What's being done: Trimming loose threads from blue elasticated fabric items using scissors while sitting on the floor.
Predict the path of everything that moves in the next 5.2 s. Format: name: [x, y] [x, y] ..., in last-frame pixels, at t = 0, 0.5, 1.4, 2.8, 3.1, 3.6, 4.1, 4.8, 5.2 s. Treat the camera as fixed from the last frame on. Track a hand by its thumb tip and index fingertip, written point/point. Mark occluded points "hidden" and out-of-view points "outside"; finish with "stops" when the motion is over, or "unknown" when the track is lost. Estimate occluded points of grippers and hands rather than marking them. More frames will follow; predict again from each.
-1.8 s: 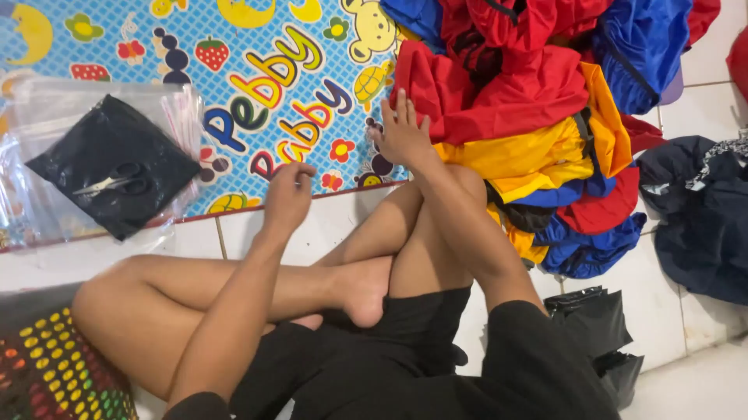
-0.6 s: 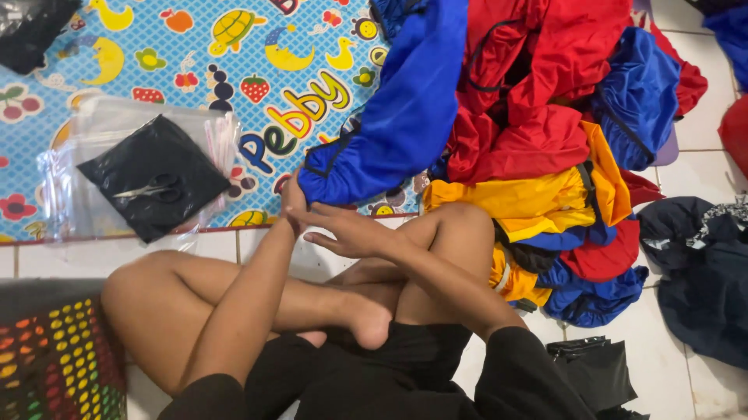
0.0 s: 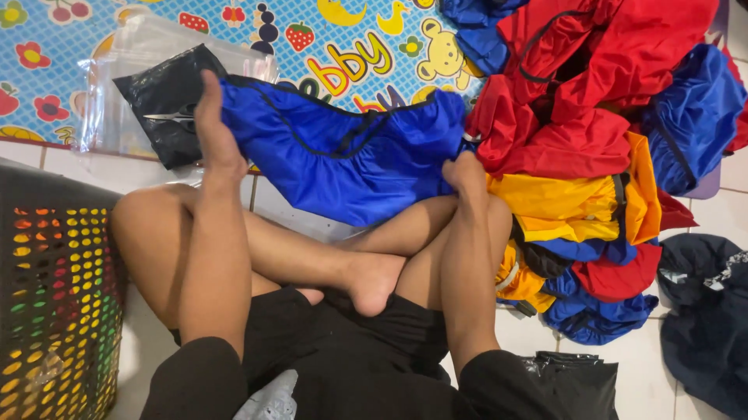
bright blue elasticated fabric cover: [345, 152] [358, 164] [374, 159] [393, 102] [385, 124] [387, 126] [422, 83] [480, 10] [480, 10]
darker blue elasticated fabric cover: [692, 117] [692, 117] [692, 117] [692, 117] [692, 117] [692, 117] [692, 117] [740, 144] [731, 166]
left hand: [222, 69]/[232, 81] [283, 126]/[268, 158] [211, 133]/[197, 106] [175, 141]/[185, 115] [276, 154]/[289, 138] [278, 155]/[292, 144] [333, 180]/[345, 185] [330, 180]/[334, 182] [329, 170]/[337, 170]
right hand: [448, 168]/[457, 167] [399, 131]/[418, 128] [561, 158]/[571, 142] [599, 131]/[613, 134] [498, 166]/[490, 148] [436, 98]/[421, 75] [516, 32]/[524, 19] [655, 156]/[665, 153] [499, 124]/[509, 115]

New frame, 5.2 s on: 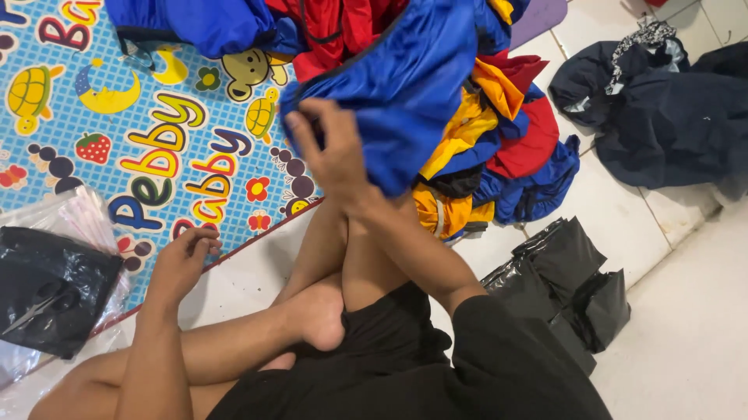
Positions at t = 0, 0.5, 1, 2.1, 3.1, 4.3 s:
darker blue elasticated fabric cover: [397, 93] [233, 221] [191, 215] [245, 184] [202, 213] [107, 171]
left hand: [205, 242]/[216, 235] [205, 226]/[191, 217] [157, 231]/[147, 228] [229, 226]/[215, 222] [148, 223]/[133, 224] [79, 301]/[72, 266]
right hand: [291, 120]/[295, 106] [317, 136]/[314, 120] [381, 116]/[379, 106] [353, 133]/[366, 120] [370, 111]/[365, 103] [381, 116]/[371, 107]

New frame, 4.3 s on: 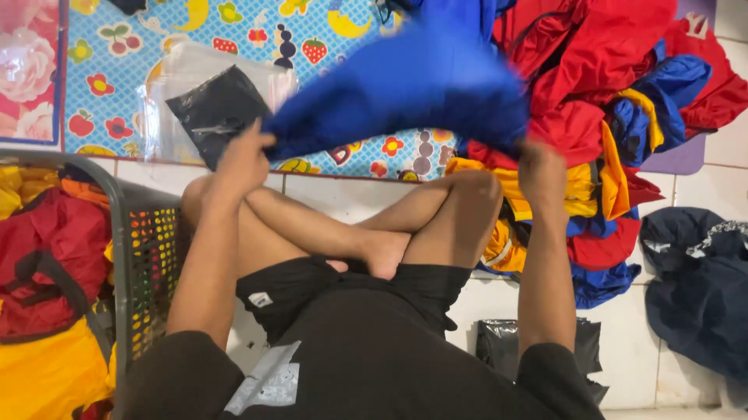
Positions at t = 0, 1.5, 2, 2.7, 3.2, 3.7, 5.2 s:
darker blue elasticated fabric cover: [403, 93] [369, 147] [376, 218] [374, 173] [370, 99] [363, 158] [392, 212]
left hand: [258, 156]/[270, 131] [245, 138]/[254, 108] [270, 249]/[277, 231] [307, 155]/[302, 161] [316, 151]/[308, 150] [312, 168]/[309, 151] [304, 191]/[293, 184]
right hand: [531, 169]/[526, 158] [559, 141]/[567, 123] [494, 257]/[491, 236] [443, 142]/[444, 145] [445, 144]/[447, 139] [415, 176]/[421, 167] [487, 205]/[487, 206]

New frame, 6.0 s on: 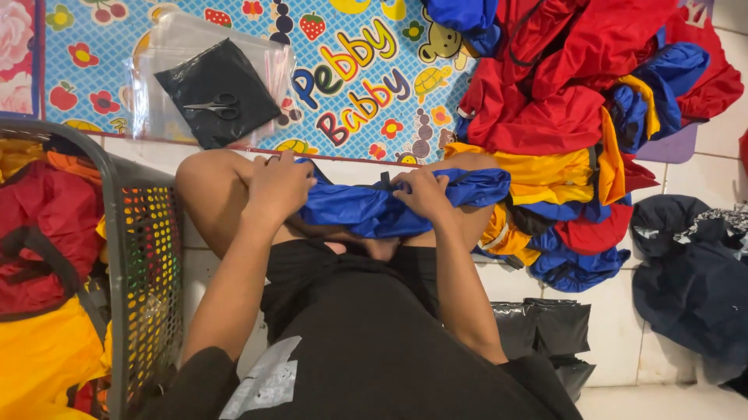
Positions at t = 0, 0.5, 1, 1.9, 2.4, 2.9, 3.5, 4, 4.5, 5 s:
darker blue elasticated fabric cover: [380, 207] [376, 208] [348, 205] [332, 183] [363, 225] [343, 197] [357, 228] [358, 227] [348, 208] [353, 201]
left hand: [317, 184]/[310, 180] [382, 189]/[379, 189] [382, 216]/[381, 208] [388, 196]/[367, 169] [372, 203]/[378, 196] [364, 206]/[373, 195] [365, 210]/[376, 203] [371, 205]/[379, 191] [372, 201]/[375, 193] [383, 211]/[389, 206]
right hand: [396, 192]/[395, 183] [402, 200]/[395, 189] [411, 211]/[400, 198] [401, 192]/[397, 179] [392, 200]/[388, 191] [419, 183]/[410, 183] [390, 201]/[388, 186] [395, 192]/[396, 187] [395, 198]/[392, 187] [401, 196]/[403, 193]

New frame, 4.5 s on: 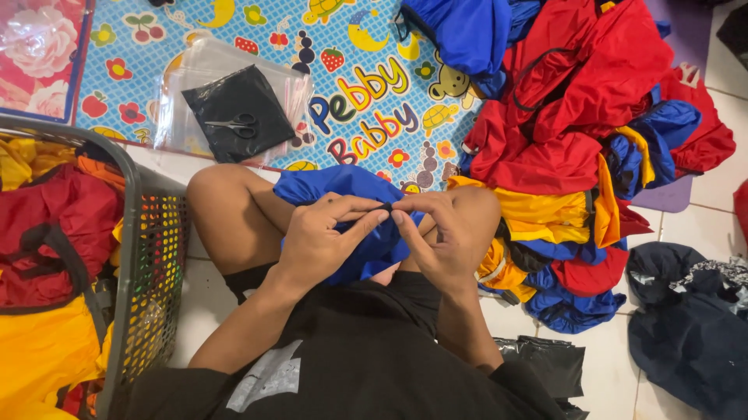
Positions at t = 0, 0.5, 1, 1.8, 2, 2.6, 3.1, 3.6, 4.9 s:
darker blue elasticated fabric cover: [356, 219] [361, 214] [376, 240] [371, 228] [368, 246] [352, 221] [334, 224] [345, 217] [336, 184]
black-handled scissors: [235, 125] [235, 125] [235, 125] [235, 125] [235, 125] [235, 125] [237, 131] [260, 132] [379, 225]
left hand: [380, 214]/[382, 206] [389, 223]/[395, 219] [384, 213]/[391, 197] [386, 223]/[389, 211] [386, 220]/[384, 210] [330, 186]/[326, 188] [296, 220]/[297, 215] [299, 203]/[301, 201] [348, 192]/[345, 190]
right hand: [401, 213]/[399, 202] [406, 213]/[408, 211] [394, 220]/[396, 205] [399, 221]/[399, 209] [394, 217]/[403, 206] [371, 178]/[379, 180] [263, 141]/[263, 132] [280, 147]/[288, 139] [376, 242]/[395, 240]

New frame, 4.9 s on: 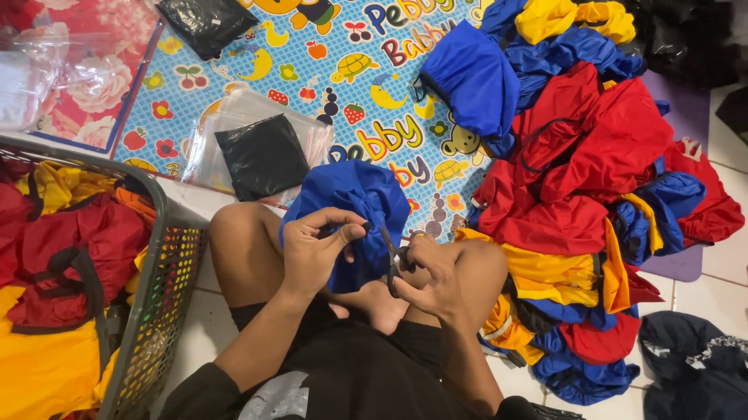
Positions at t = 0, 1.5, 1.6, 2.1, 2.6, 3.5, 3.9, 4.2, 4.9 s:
darker blue elasticated fabric cover: [353, 216] [355, 220] [356, 221] [354, 242] [350, 234] [353, 207] [346, 221] [354, 227] [363, 264]
black-handled scissors: [393, 254] [375, 250] [376, 249] [378, 244] [382, 244] [394, 243] stops
left hand: [363, 224]/[360, 222] [361, 219]/[365, 220] [362, 220]/[364, 221] [364, 222]/[364, 223] [363, 221]/[363, 220] [371, 228]/[376, 217] [370, 225]/[373, 223] [371, 228]/[377, 225] [364, 221]/[370, 224]
right hand: [385, 273]/[403, 272] [379, 269]/[395, 268] [379, 269]/[396, 267] [378, 267]/[401, 266] [384, 266]/[402, 266] [393, 270]/[416, 267] [388, 278]/[411, 270] [388, 274]/[413, 268] [389, 276]/[418, 272]

